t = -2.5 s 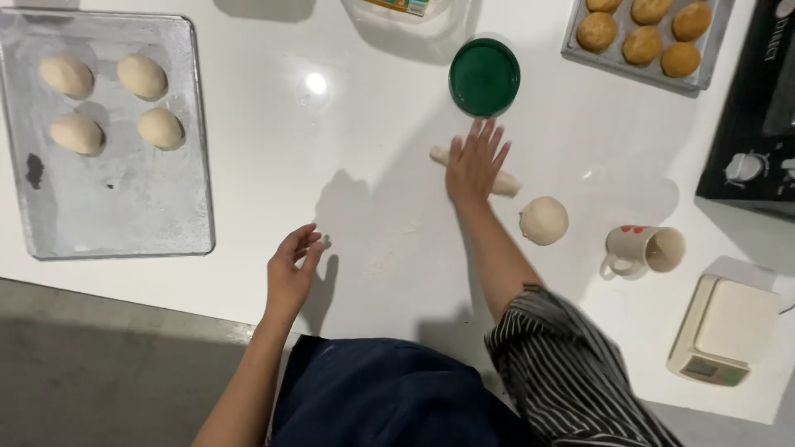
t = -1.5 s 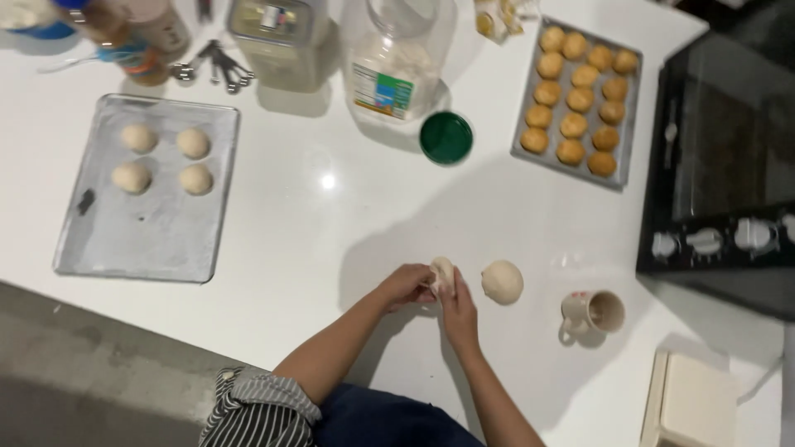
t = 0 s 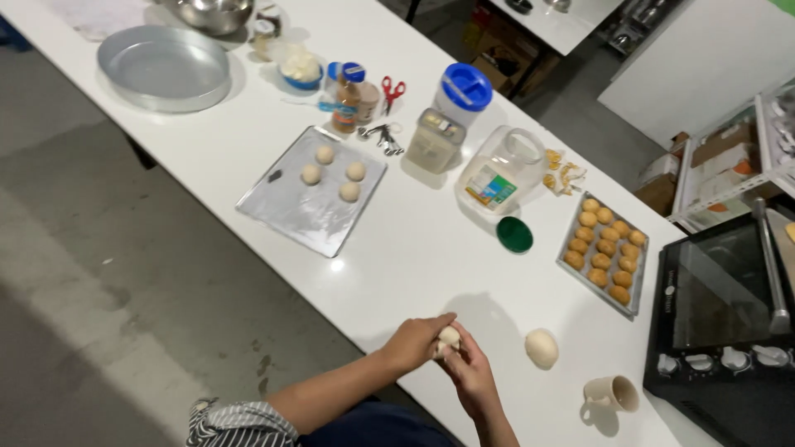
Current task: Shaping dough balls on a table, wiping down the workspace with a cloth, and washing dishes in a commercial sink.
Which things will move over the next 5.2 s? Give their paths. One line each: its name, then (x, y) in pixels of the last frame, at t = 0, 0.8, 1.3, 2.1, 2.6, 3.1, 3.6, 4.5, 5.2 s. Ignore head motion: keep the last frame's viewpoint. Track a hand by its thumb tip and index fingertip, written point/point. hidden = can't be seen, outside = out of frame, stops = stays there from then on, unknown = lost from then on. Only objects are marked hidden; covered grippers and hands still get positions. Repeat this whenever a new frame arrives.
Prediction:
piece of raw dough: (447, 340) (391, 366) (384, 382) (417, 391) (397, 406) (422, 400) (486, 398) (502, 359) (468, 352)
left hand: (440, 341)/(454, 314) (377, 380)/(398, 340) (382, 366)/(401, 355) (400, 409)/(418, 394) (397, 385)/(405, 327) (423, 402)/(431, 360) (489, 406)/(493, 376) (485, 385)/(481, 348) (381, 316)/(377, 310)
right hand: (450, 348)/(446, 321) (392, 368)/(391, 343) (381, 404)/(403, 359) (409, 388)/(405, 364) (401, 396)/(397, 364) (432, 401)/(429, 376) (500, 402)/(492, 374) (508, 360)/(500, 343) (457, 344)/(465, 349)

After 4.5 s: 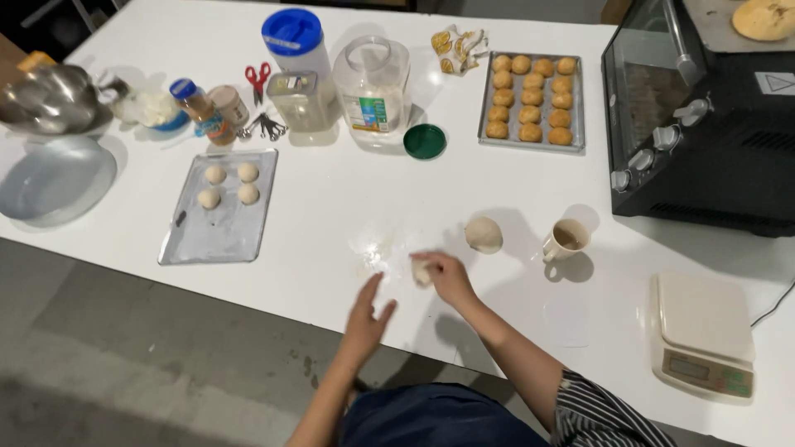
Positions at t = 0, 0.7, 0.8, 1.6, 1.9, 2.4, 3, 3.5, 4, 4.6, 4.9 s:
piece of raw dough: (421, 269) (401, 272) (396, 272) (425, 244) (398, 251) (412, 243) (429, 240) (431, 235) (423, 224) (403, 238) (423, 226)
left hand: (395, 303)/(380, 272) (318, 287)/(316, 283) (309, 277)/(307, 275) (311, 273)/(307, 274) (309, 271)/(304, 272) (310, 271)/(305, 272) (310, 273)/(306, 277) (311, 282)/(306, 282) (312, 279)/(307, 278) stops
right hand: (428, 268)/(413, 256) (396, 275)/(405, 275) (393, 283)/(399, 280) (431, 246)/(435, 240) (400, 274)/(400, 270) (407, 266)/(407, 261) (424, 254)/(432, 244) (423, 245)/(434, 234) (420, 234)/(425, 229) (398, 248)/(404, 248) (419, 234)/(428, 231)

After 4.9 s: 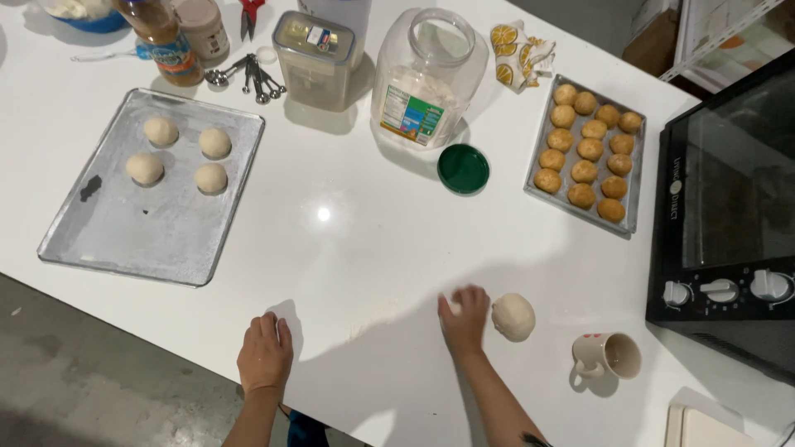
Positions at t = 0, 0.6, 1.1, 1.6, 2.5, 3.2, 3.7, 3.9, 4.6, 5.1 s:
piece of raw dough: (457, 305) (443, 325) (434, 307) (440, 293) (433, 319) (188, 241) (185, 226) stops
raw dough ball: (513, 317) (513, 317) (513, 317) (513, 317) (513, 317) (513, 317) (513, 317) (485, 294) (445, 319) (471, 343)
left hand: (283, 323)/(273, 322) (285, 318)/(278, 317) (285, 320)/(278, 320) (286, 315)/(278, 316) (283, 319)/(276, 318) (212, 235)/(176, 231) (275, 237)/(269, 224) (356, 288)/(354, 275) (442, 302)/(436, 306) (458, 320)/(463, 328)
right hand: (439, 299)/(452, 299) (443, 305)/(437, 308) (417, 300)/(427, 301) (427, 290)/(435, 291) (427, 305)/(435, 295) (420, 307)/(418, 305) (527, 311)/(546, 321) (471, 290)/(476, 287) (501, 320)/(523, 313) (487, 337)/(496, 316)

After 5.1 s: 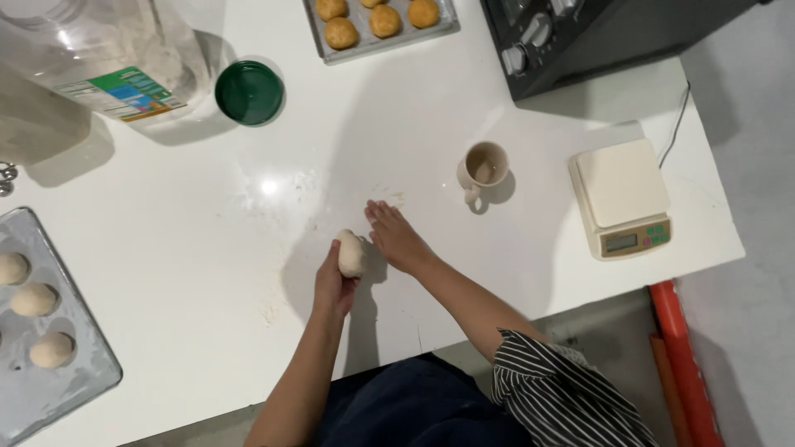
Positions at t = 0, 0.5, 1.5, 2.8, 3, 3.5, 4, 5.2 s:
raw dough ball: (352, 255) (337, 270) (324, 278) (320, 298) (322, 300) (328, 302) (351, 279) hidden
left hand: (334, 242)/(350, 241) (304, 260)/(340, 252) (296, 271)/(328, 264) (294, 283)/(323, 274) (298, 283)/(327, 275) (307, 285)/(325, 274) (337, 257)/(338, 250) (357, 268)/(349, 274)
right hand: (375, 232)/(373, 207) (376, 212)/(381, 185) (398, 238)/(390, 216) (399, 218)/(408, 191) (384, 237)/(381, 217) (386, 228)/(378, 225) (352, 249)/(345, 258) (370, 230)/(351, 236)

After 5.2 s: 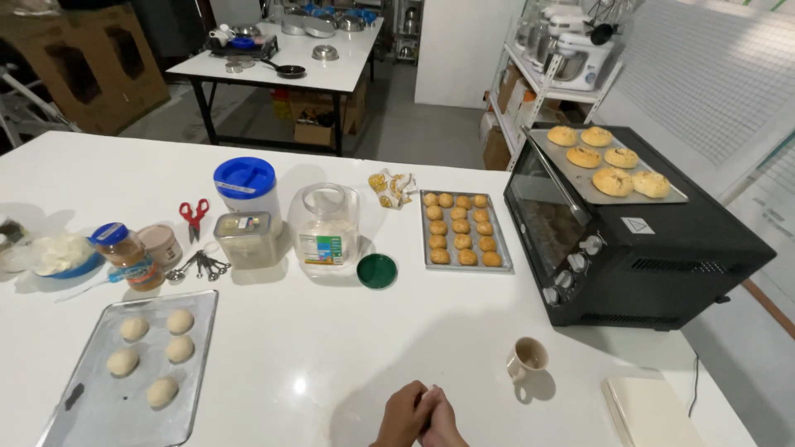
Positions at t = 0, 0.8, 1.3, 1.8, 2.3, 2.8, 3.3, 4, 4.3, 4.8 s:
raw dough ball: hidden (341, 409) (339, 397) (378, 431) (383, 407) (329, 411) (386, 444) (334, 433) (330, 424) (376, 440)
left hand: (431, 386)/(420, 394) (345, 372)/(341, 384) (350, 376)/(341, 370) (373, 430)/(377, 405) (349, 410)/(348, 381) (332, 377)/(326, 402) (358, 421)/(344, 417) (345, 403)/(340, 407) (336, 393)/(327, 390) (349, 442)/(345, 393)
right hand: (435, 383)/(417, 384) (364, 382)/(362, 381) (405, 412)/(397, 409) (399, 426)/(380, 417) (404, 386)/(397, 393) (383, 413)/(366, 417) (405, 416)/(387, 430) (353, 417)/(362, 407) (343, 415)/(331, 412) (377, 411)/(378, 432)

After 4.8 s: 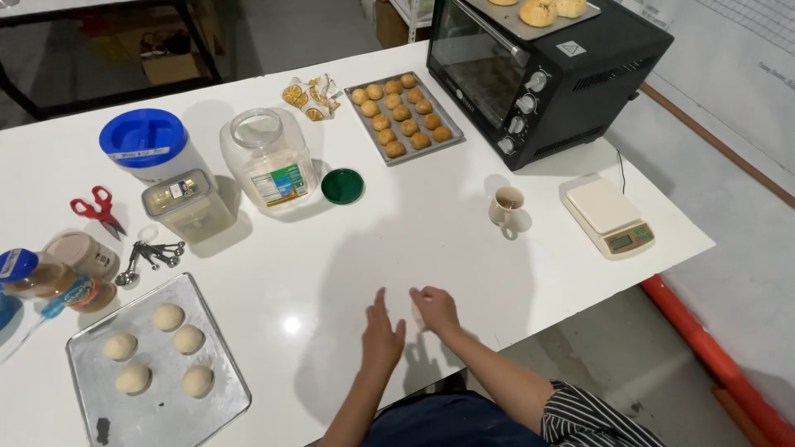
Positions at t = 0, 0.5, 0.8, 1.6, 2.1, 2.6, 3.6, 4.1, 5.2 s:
raw dough ball: (420, 310) (385, 309) (368, 301) (434, 276) (449, 244) (440, 246) (420, 240) (429, 246) (439, 246)
left hand: (402, 321)/(380, 288) (373, 294)/(381, 289) (384, 283)/(370, 292) (378, 348)/(373, 351) (310, 356)/(308, 361) (305, 346)/(302, 353) (308, 344)/(306, 351) stops
right hand: (411, 290)/(418, 305) (399, 292)/(394, 290) (408, 296)/(402, 286) (427, 279)/(425, 271) (446, 225)/(443, 218) (429, 231)/(433, 243) (409, 245)/(413, 239) (418, 247)/(421, 241) (448, 253)/(443, 236)

